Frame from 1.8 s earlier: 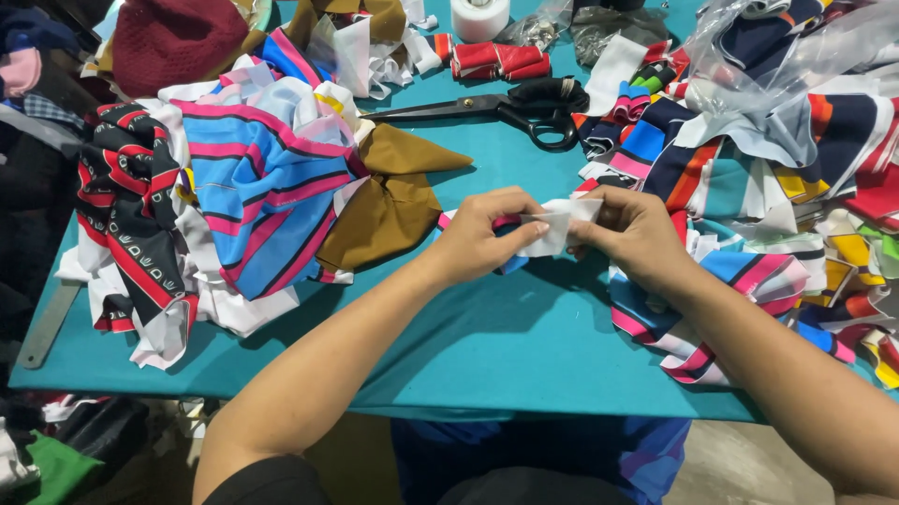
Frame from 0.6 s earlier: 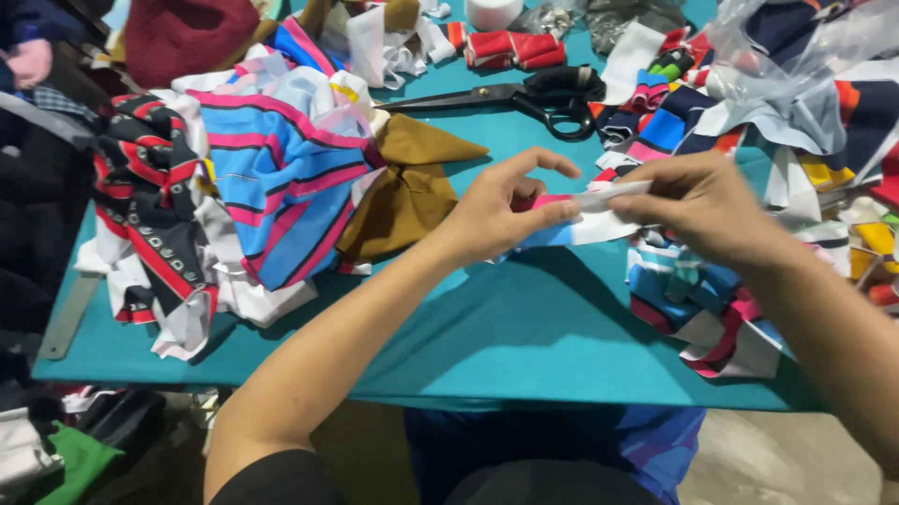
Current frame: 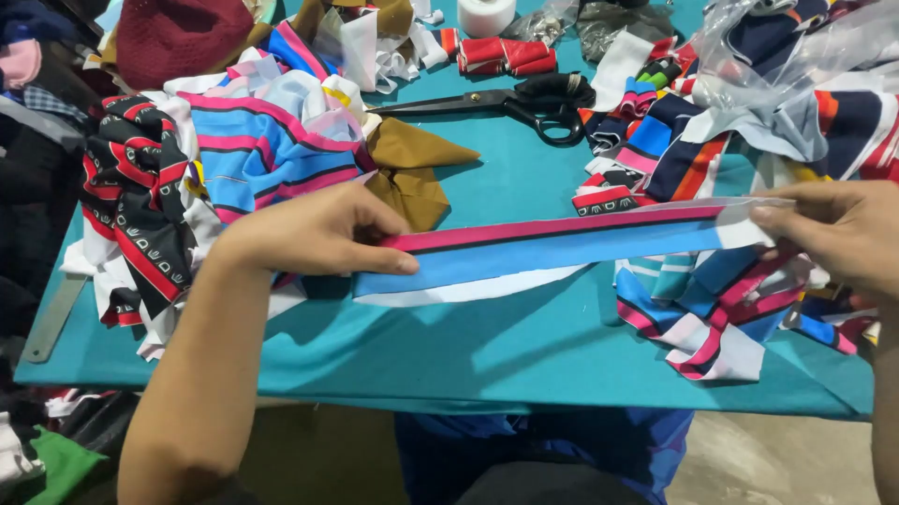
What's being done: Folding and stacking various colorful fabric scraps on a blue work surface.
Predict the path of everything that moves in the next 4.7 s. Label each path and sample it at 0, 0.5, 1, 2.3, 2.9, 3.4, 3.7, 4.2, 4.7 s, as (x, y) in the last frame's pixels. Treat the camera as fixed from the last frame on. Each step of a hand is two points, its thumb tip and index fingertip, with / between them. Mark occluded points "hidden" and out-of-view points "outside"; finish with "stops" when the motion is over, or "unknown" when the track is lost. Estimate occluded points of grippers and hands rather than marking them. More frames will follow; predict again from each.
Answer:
blue and pink striped fabric strip: (562, 245) (625, 230) (625, 241) (634, 233) (552, 255) (548, 242) (557, 244) (562, 243) (554, 244)
left hand: (415, 273)/(408, 285) (410, 261)/(405, 259) (425, 254)/(421, 257) (489, 191)/(481, 202) (496, 198)/(502, 203) (505, 225)/(503, 214) (500, 230)/(506, 208) (497, 235)/(503, 209) (494, 235)/(497, 226)
right hand: (754, 213)/(752, 205) (831, 197)/(834, 191) (819, 208)/(832, 198) unknown

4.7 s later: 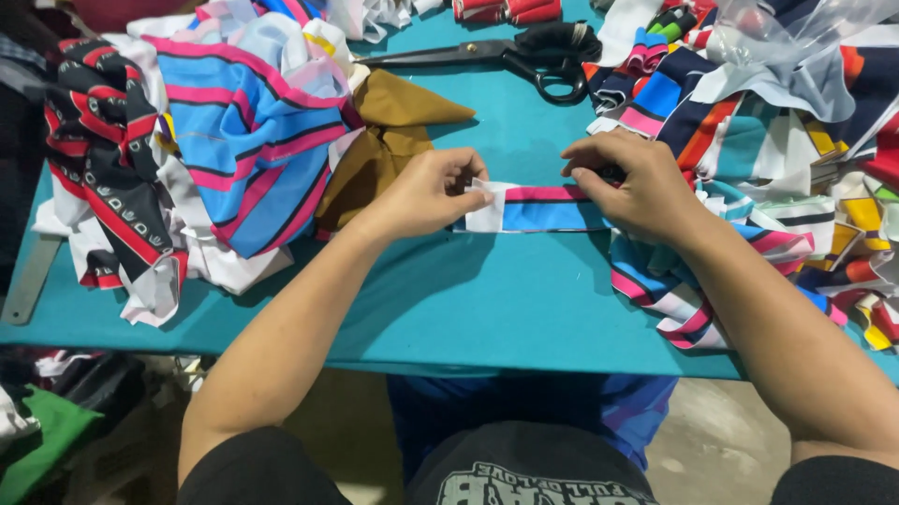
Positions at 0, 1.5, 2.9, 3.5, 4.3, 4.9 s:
blue and pink striped fabric strip: (545, 210) (542, 206) (542, 206) (530, 188) (544, 187) (550, 199)
left hand: (484, 200)/(487, 190) (488, 179)/(493, 165) (465, 204)/(468, 201) (452, 174)/(447, 174) (478, 168)/(472, 170) (480, 174)/(474, 169)
right hand: (570, 173)/(559, 158) (572, 211)/(573, 207) (618, 196)/(617, 205) (606, 181)/(598, 186) (628, 178)/(622, 185) (618, 192)/(611, 200)

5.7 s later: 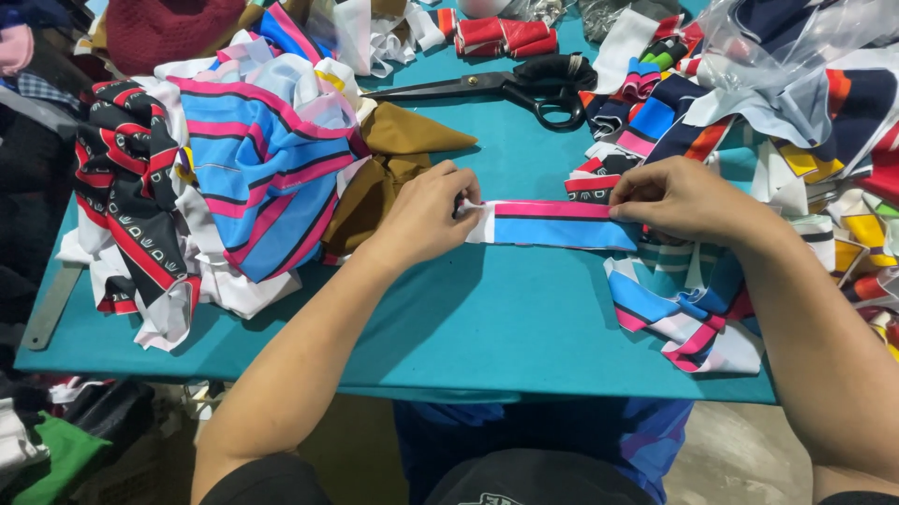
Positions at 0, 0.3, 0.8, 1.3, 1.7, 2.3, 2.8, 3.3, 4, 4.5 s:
blue and pink striped fabric strip: (552, 224) (549, 223) (547, 228) (550, 229) (557, 221) (568, 217) (595, 198) (540, 232) (510, 246) (526, 238)
left hand: (478, 212)/(473, 205) (474, 213)/(476, 202) (475, 222)/(471, 215) (475, 228)/(476, 224) (483, 231)/(483, 219) (507, 245)/(517, 226) (571, 257)/(592, 226) (497, 221)/(493, 213) (492, 222)/(485, 217) (501, 243)/(499, 227)
right hand: (614, 213)/(608, 217) (609, 206)/(605, 207) (608, 215)/(628, 220) (626, 219)/(625, 214) (628, 192)/(625, 198) (637, 175)/(635, 175) (629, 171)/(628, 172) (561, 204)/(554, 174) (527, 249)/(521, 226) (559, 224)/(565, 214)

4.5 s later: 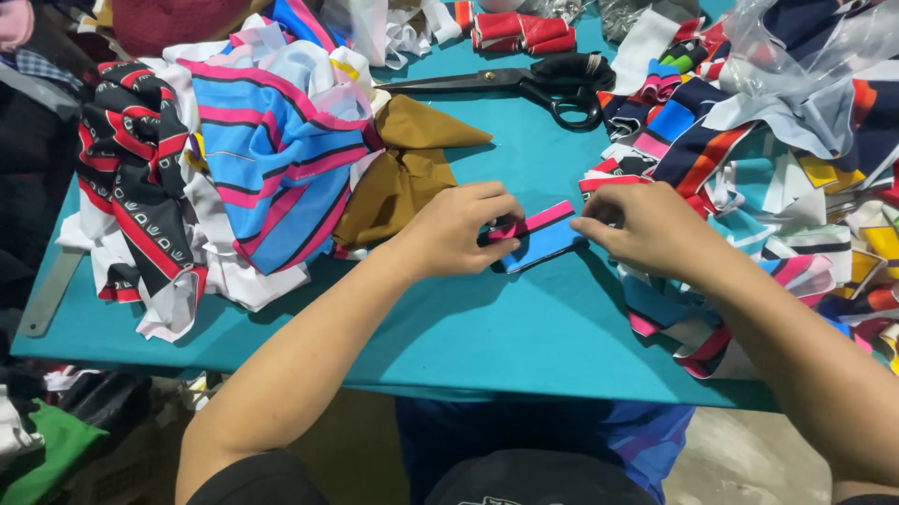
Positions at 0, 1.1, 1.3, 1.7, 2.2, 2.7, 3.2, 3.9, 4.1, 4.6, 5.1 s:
blue and pink striped fabric strip: (541, 237) (564, 237) (564, 243) (559, 235) (555, 232) (556, 228) (550, 230) (553, 230) (555, 225) (554, 217) (550, 217)
left hand: (516, 241)/(516, 225) (554, 235)/(516, 252) (570, 226)/(571, 176) (565, 213)/(560, 208) (557, 204)/(556, 193) (552, 204)/(547, 196) (538, 196)/(545, 197) (546, 214)/(552, 190) (549, 217)/(557, 206) (551, 207)/(560, 193) (545, 204)/(548, 189)
right hand: (576, 223)/(580, 214) (577, 203)/(571, 193) (570, 214)/(565, 205) (566, 203)/(564, 196) (564, 207)/(557, 202) (572, 207)/(563, 185) (579, 203)/(559, 193) (562, 212)/(555, 201) (564, 208)/(559, 197) (565, 212)/(557, 185) (570, 216)/(550, 194)

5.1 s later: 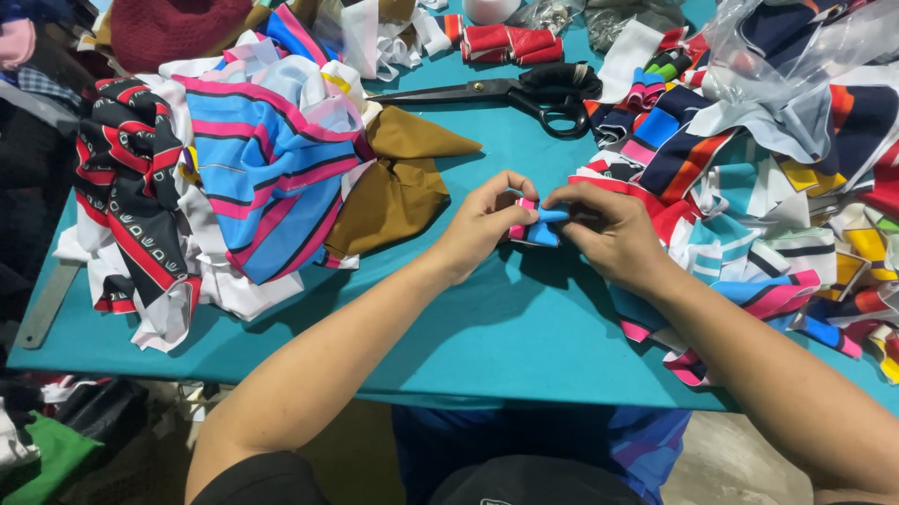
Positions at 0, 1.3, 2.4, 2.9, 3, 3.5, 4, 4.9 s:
blue and pink striped fabric strip: (538, 224) (549, 203) (588, 161) (829, 36) (791, 34) (773, 27) (761, 22) (752, 28)
clear plastic bag: (787, 45) (787, 45) (787, 45) (761, 73) (741, 57) (755, 40) (862, 47) (790, 57)
teal and white striped fabric scrap: (719, 247) (719, 247) (719, 247) (719, 247) (719, 247) (719, 247) (719, 247) (693, 256)
left hand: (533, 211)/(536, 196) (533, 212)/(545, 183) (584, 175)/(582, 144) (744, 67)/(732, 69) (730, 73)/(734, 87) (701, 90)/(714, 105) (696, 89)/(707, 109) (627, 256)/(643, 224)
right hand: (558, 223)/(537, 201) (557, 207)/(549, 194) (588, 172)/(598, 141) (811, 60)/(852, 41) (784, 50)/(807, 24) (770, 33)/(802, 37) (729, 71)/(746, 50) (694, 227)/(710, 235)

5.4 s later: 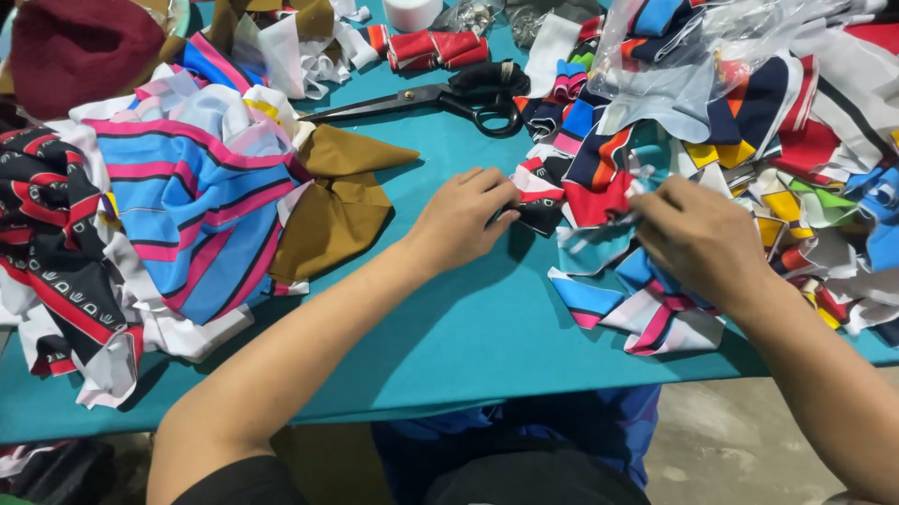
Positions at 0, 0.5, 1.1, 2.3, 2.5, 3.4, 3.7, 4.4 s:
black and red patterned fabric strip: (538, 196) (511, 198) (472, 225) (496, 244) (494, 240) (482, 229) (499, 196) (469, 224)
teal and white striped fabric scrap: (607, 231) (607, 211) (625, 217) stops
left hand: (515, 216)/(514, 206) (477, 181)/(486, 189) (474, 201)/(477, 194) (487, 211)/(486, 162) (471, 203)/(493, 190) (454, 180)/(478, 183) (461, 140)/(487, 144) (361, 242)/(405, 191)
right hand: (634, 231)/(633, 205) (573, 286)/(559, 267) (506, 225)/(485, 186) (542, 182)/(522, 132) (524, 224)/(506, 163) (481, 236)/(477, 202) (498, 226)/(510, 242) (512, 205)/(525, 199)

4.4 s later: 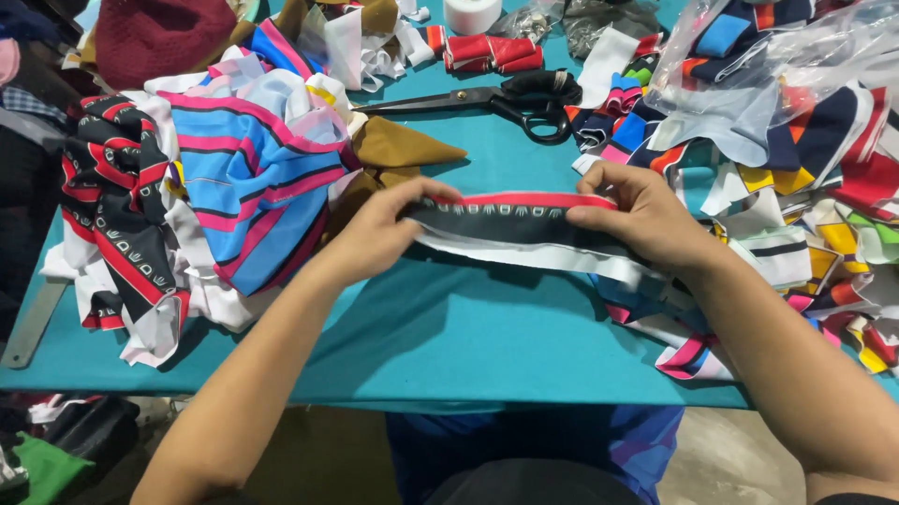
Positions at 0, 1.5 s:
left hand: (408, 236)/(456, 190) (479, 198)/(486, 197)
right hand: (562, 214)/(574, 209) (550, 245)/(543, 237)

